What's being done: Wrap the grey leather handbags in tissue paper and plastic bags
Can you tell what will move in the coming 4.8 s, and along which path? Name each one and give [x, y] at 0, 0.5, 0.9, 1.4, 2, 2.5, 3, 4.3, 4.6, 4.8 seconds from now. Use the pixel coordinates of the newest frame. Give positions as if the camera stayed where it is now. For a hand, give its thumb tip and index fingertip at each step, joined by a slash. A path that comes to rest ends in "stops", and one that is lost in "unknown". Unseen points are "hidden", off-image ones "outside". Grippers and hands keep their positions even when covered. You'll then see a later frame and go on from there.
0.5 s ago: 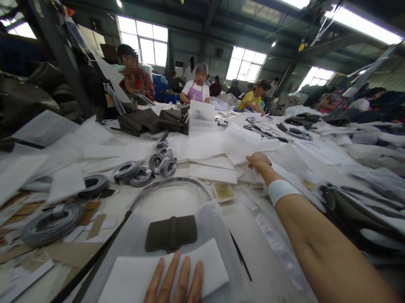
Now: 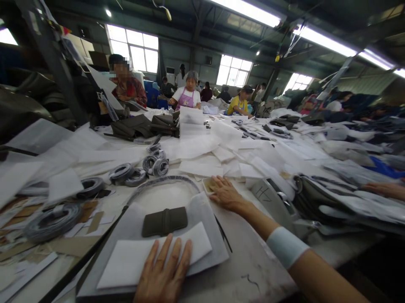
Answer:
grey leather handbag with white padding: [158, 242] [158, 242] [158, 242] [158, 242] [158, 242] [158, 242] [161, 243] [146, 259] [142, 257] [150, 255]
narrow clear plastic sleeve: [257, 226] [257, 226] [253, 212] [273, 262] [203, 230] [204, 228] [204, 236] [185, 254] [186, 252] [201, 259]
left hand: [181, 273]/[191, 245] [175, 266]/[191, 245] [174, 267]/[191, 245] [181, 274]/[192, 248] [187, 271]/[190, 248] [190, 275]/[205, 251] [189, 274]/[204, 251] [155, 294]/[166, 270] [165, 284]/[172, 254] [176, 285]/[187, 258]
right hand: [211, 196]/[209, 187] [246, 210]/[248, 212] [266, 234]/[264, 238] [297, 294]/[301, 295] [191, 206]/[192, 205] [192, 190]/[187, 184] [216, 239]/[215, 248] unknown

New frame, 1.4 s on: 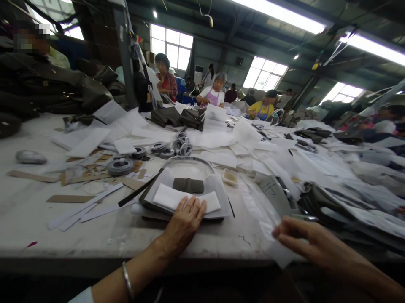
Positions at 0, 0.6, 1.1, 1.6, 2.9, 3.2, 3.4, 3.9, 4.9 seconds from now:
narrow clear plastic sleeve: [265, 223] [213, 199] [215, 196] [215, 198] [205, 198] [205, 198] [212, 211] [214, 213] [220, 207]
left hand: [197, 215]/[206, 203] [201, 214]/[204, 203] [203, 216]/[216, 203] [202, 215]/[215, 203] [186, 209]/[195, 196] [191, 207]/[198, 192] [196, 213]/[205, 200] [200, 218]/[211, 207] [204, 224]/[216, 213]
right hand: [276, 235]/[280, 242] [208, 179]/[209, 178] [209, 168]/[206, 164] [226, 196]/[222, 207] unknown

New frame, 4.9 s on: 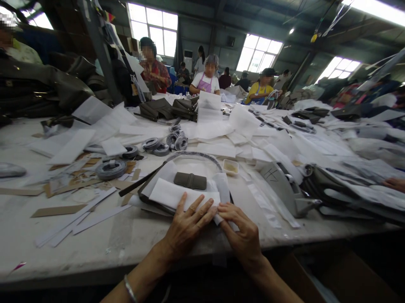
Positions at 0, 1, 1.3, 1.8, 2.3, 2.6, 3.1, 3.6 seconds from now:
narrow clear plastic sleeve: [221, 200] [217, 218] [219, 214] [220, 216] [218, 233] [221, 238] [213, 200] [215, 196]
left hand: [207, 221]/[217, 208] [208, 224]/[217, 214] [207, 222]/[217, 214] [207, 221]/[217, 212] [211, 220]/[218, 211] [211, 219]/[218, 211] [215, 222]/[213, 218] [210, 209]/[212, 211]
right hand: [223, 218]/[217, 218] [226, 260]/[219, 250] [219, 249]/[211, 252] [234, 255]/[220, 246] [227, 263]/[216, 265] [232, 264]/[221, 268] [214, 204]/[214, 212] [213, 200]/[213, 202]

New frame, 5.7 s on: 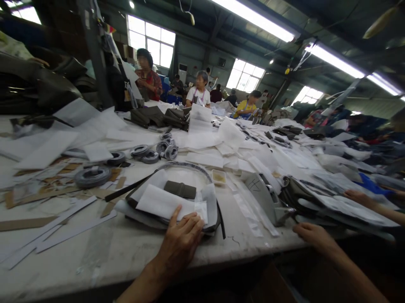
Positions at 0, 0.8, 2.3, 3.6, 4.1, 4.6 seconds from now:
left hand: [202, 229]/[208, 223] [200, 229]/[206, 222] [201, 230]/[205, 220] [146, 237]/[159, 219] [150, 228]/[159, 219] [149, 230]/[161, 215]
right hand: [287, 222]/[296, 232] [198, 210]/[199, 206] [197, 206]/[193, 200] [167, 223]/[163, 210] [170, 225]/[162, 210] [177, 220]/[162, 210]

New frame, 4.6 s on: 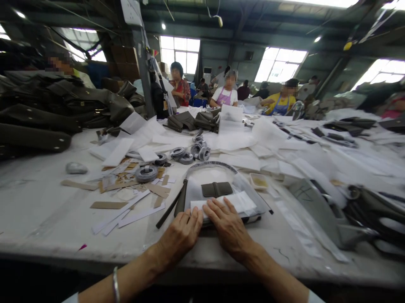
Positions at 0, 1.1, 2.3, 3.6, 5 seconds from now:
grey leather handbag with white padding: [218, 199] [213, 202] [213, 202] [213, 202] [207, 180]
narrow clear plastic sleeve: [247, 198] [247, 198] [247, 198] hidden [223, 163]
narrow clear plastic sleeve: hidden [278, 210] [288, 217] [200, 203] [179, 213]
left hand: [194, 224]/[203, 212] [187, 224]/[200, 215] [191, 223]/[202, 214] [189, 227]/[201, 216] [164, 215]/[163, 201]
right hand: [218, 220]/[203, 208] [255, 179]/[253, 176] [287, 240]/[287, 246] [190, 178]/[189, 177] [190, 201]/[189, 200]

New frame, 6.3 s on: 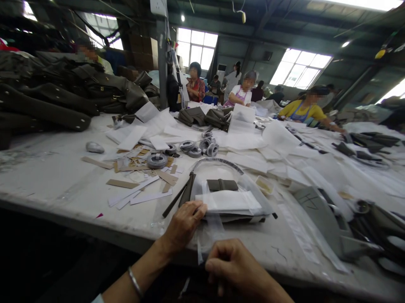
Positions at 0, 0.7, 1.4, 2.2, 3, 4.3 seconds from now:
narrow clear plastic sleeve: [210, 226] [205, 216] [202, 224] [204, 232] [202, 251] [201, 233]
right hand: [206, 263]/[211, 269] [205, 222]/[200, 222] [208, 251]/[201, 245] [206, 272]/[203, 276] [207, 213]/[208, 215] [207, 268]/[205, 277]

